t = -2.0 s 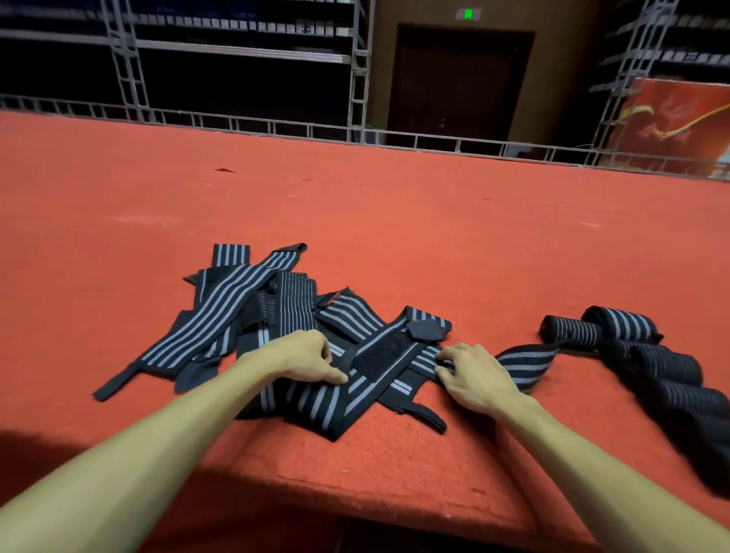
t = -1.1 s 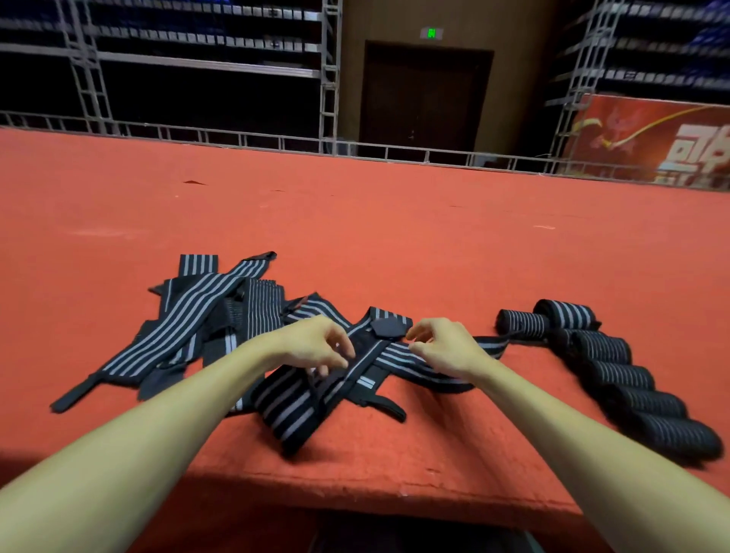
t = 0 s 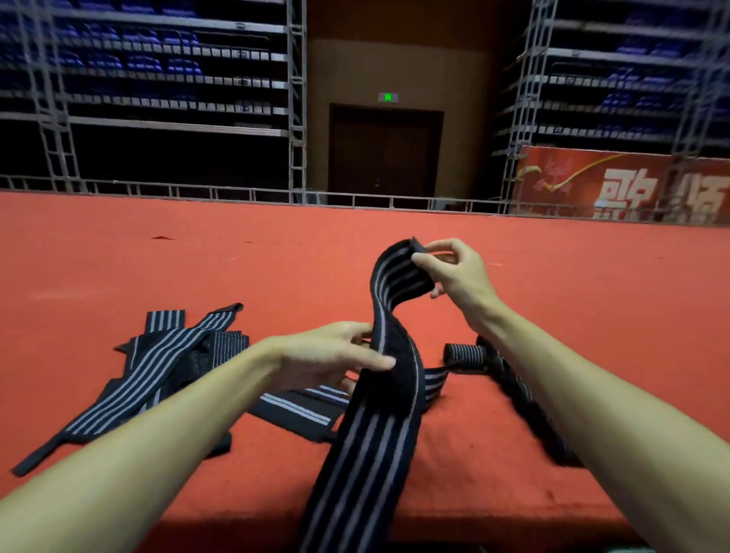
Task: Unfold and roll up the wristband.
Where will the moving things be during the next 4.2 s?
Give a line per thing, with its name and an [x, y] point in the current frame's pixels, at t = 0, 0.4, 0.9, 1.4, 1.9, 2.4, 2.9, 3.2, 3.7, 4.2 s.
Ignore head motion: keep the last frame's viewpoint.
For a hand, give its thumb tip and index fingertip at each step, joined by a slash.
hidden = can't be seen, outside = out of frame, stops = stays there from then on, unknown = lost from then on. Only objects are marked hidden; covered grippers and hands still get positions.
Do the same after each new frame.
black wrist wrap with four grey stripes: [386, 393] [468, 409] [455, 416] [442, 423] [447, 435] [429, 428] [432, 430] [438, 460] stops
black wrist wrap with four grey stripes: [432, 385] [432, 385] [432, 385] [432, 385] [374, 349] [348, 361] [329, 348] [326, 351] [323, 398] [322, 435]
left hand: [395, 369]/[406, 353] [470, 374]/[480, 369] [432, 351]/[437, 353] [420, 333]/[425, 338] [414, 367]/[416, 375] [342, 370]/[345, 374] [315, 360]/[318, 368] [330, 360]/[332, 364] [287, 376]/[288, 364] [327, 361]/[302, 364]
right hand: [413, 256]/[423, 251] [457, 265]/[475, 267] [470, 265]/[476, 267] [451, 297]/[456, 304] [446, 324]/[450, 309] [405, 324]/[411, 313] [401, 335]/[403, 324] [342, 345]/[344, 355] [347, 406]/[342, 388] [355, 448]/[338, 446]

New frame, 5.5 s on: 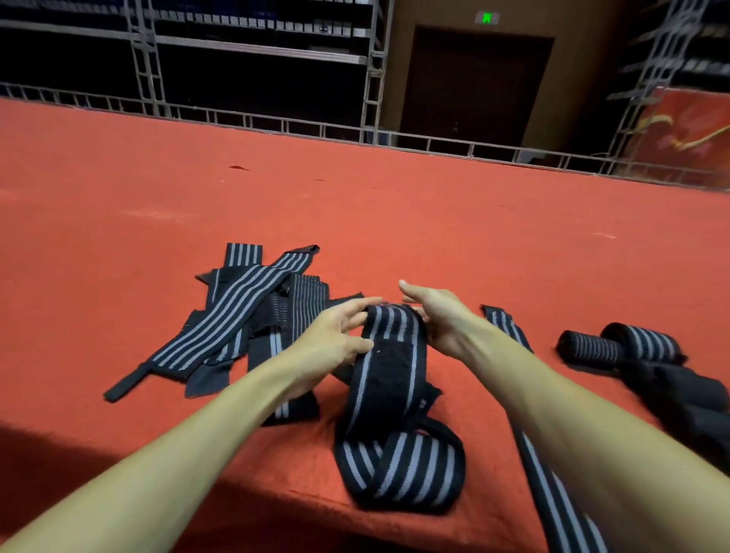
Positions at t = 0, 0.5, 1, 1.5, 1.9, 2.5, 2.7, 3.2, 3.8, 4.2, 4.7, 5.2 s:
black wrist wrap with four grey stripes: [547, 479] [547, 479] [547, 479] [547, 479] [547, 479] [547, 479] [547, 479] [547, 479] [522, 415] [546, 390] [624, 420] [477, 418]
black wrist wrap with four grey stripes: [391, 410] [425, 427] [400, 439] [444, 397] [482, 329] [495, 398] [468, 413] [440, 420] [419, 443] stops
left hand: [368, 346]/[387, 299] [445, 311]/[458, 326] [465, 348]/[462, 346] [493, 243]/[490, 245] [491, 350]/[498, 344] [529, 388]/[528, 383] [491, 376]/[490, 374] [453, 349]/[453, 335] [502, 355]/[504, 350] [532, 369]/[500, 327] [609, 351]/[605, 329] [477, 370]/[463, 370]
right hand: [394, 286]/[392, 302] [503, 339]/[508, 323] [489, 366]/[488, 353] [515, 301]/[510, 297] [598, 202]/[589, 205] [567, 236]/[555, 240] [526, 268]/[524, 264] [471, 308]/[471, 308] [518, 327]/[522, 328] [551, 283]/[552, 284] [597, 264]/[587, 256] [510, 318]/[516, 310]

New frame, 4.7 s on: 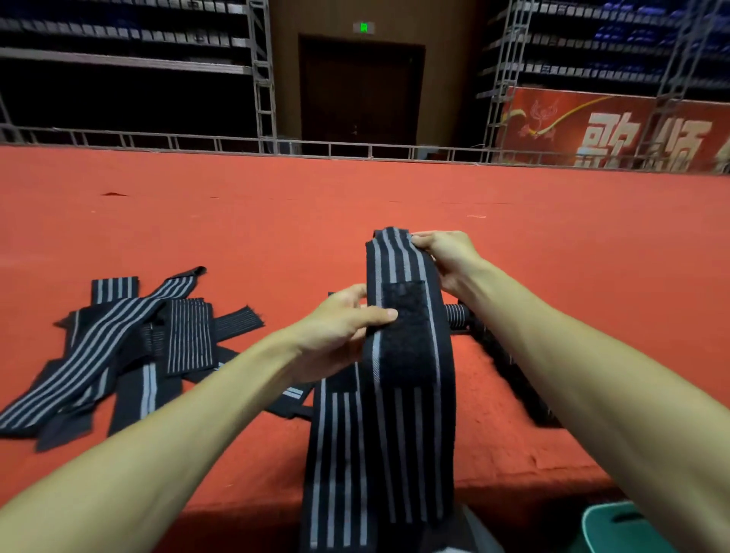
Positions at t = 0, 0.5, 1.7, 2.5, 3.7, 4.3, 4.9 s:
black wrist wrap with four grey stripes: [408, 365] [346, 400] [343, 374] [340, 362] [362, 397] [363, 393] [364, 388]
black wrist wrap with four grey stripes: [339, 445] [339, 445] hidden [344, 364] [361, 417] [362, 413] [364, 407]
left hand: [399, 315]/[404, 299] [338, 353]/[331, 356] [331, 308]/[327, 307] [335, 250]/[348, 236] [345, 317]/[350, 308] [355, 331]/[353, 322] [349, 336]/[350, 305]
right hand: [412, 247]/[402, 242] [369, 303]/[371, 295] [352, 306]/[350, 303] [360, 260]/[360, 249] [367, 324]/[362, 309] [373, 326]/[358, 319] [360, 317]/[355, 322]

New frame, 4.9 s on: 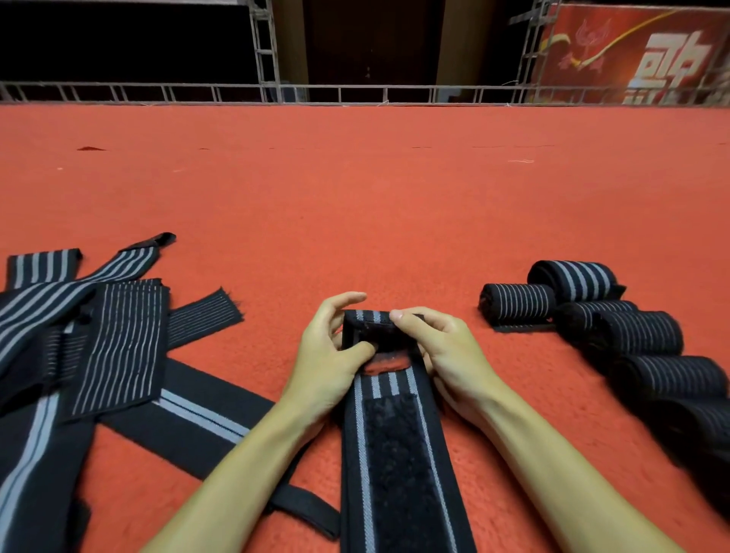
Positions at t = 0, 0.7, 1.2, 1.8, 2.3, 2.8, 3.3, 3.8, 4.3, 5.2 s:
black wrist wrap with four grey stripes: [396, 422] [395, 414] [392, 409] [397, 402] [395, 398] [397, 402] [400, 404] [406, 403] [399, 392] [394, 352]
black wrist wrap with four grey stripes: [391, 422] [385, 333] [380, 332] [385, 325] [378, 322] [392, 325] [390, 332] [394, 332] [392, 324] [394, 330]
left hand: [371, 346]/[372, 295] [379, 333]/[372, 309] [369, 350]/[378, 320] [374, 322]/[364, 297] [367, 342]/[373, 302] [380, 312]/[373, 297] [393, 345]/[376, 302] [391, 366]/[388, 299] [361, 297]/[377, 306] unknown
right hand: [390, 316]/[381, 324] [392, 346]/[393, 309] [389, 306]/[383, 332] [388, 340]/[395, 299] [411, 295]/[384, 299] [400, 309]/[397, 296] [413, 288]/[404, 292] [400, 302]/[397, 316] [397, 327]/[390, 281] [406, 298]/[403, 303]

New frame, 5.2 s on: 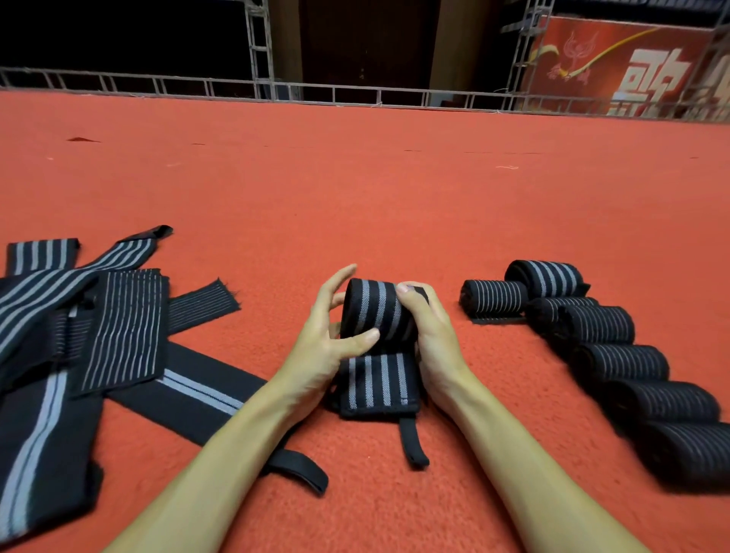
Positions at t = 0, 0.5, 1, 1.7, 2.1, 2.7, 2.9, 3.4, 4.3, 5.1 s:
black wrist wrap with four grey stripes: [380, 336] [378, 329] [376, 323] [526, 337] [525, 330] stops
black wrist wrap with four grey stripes: [380, 317] [378, 320] [376, 323] [526, 337] [525, 330] stops
black wrist wrap with double centre stripe: [203, 393] [203, 393] [203, 393] [203, 393] [203, 393] [203, 393] [207, 411] [186, 410] [358, 429] [338, 411]

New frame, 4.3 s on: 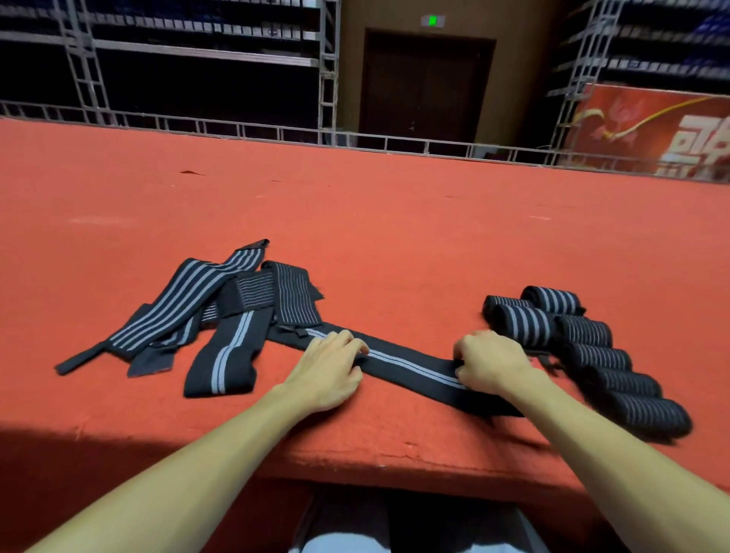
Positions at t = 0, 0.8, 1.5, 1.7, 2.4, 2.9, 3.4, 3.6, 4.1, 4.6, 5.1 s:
black wrist wrap with double centre stripe: [405, 367] [386, 346] [395, 370] [453, 374] [461, 298] [581, 325] [472, 355] [451, 342] [441, 373] [411, 380] [411, 380]
black wrist wrap with double centre stripe: [228, 356] [228, 356] [228, 356] [228, 356] [228, 356] [228, 356] [228, 356] [228, 356] [228, 356] [228, 356] [216, 367]
left hand: [358, 360]/[367, 345] [275, 306]/[288, 303] [312, 343]/[323, 340] [312, 350]/[324, 347] [439, 343]/[432, 295] [553, 257]/[550, 239] [452, 333]/[454, 334] [436, 337]/[434, 323] [424, 338]/[416, 321] [319, 328]/[338, 326] [208, 357]/[211, 351]
right hand: [461, 364]/[456, 353] [307, 334]/[306, 327] [434, 378]/[412, 372] [378, 392]/[368, 363] [479, 216]/[455, 216] [576, 130]/[556, 107] [478, 226]/[474, 223] [459, 251]/[454, 247] [438, 316]/[441, 295] [359, 329]/[349, 316] [204, 365]/[231, 372]

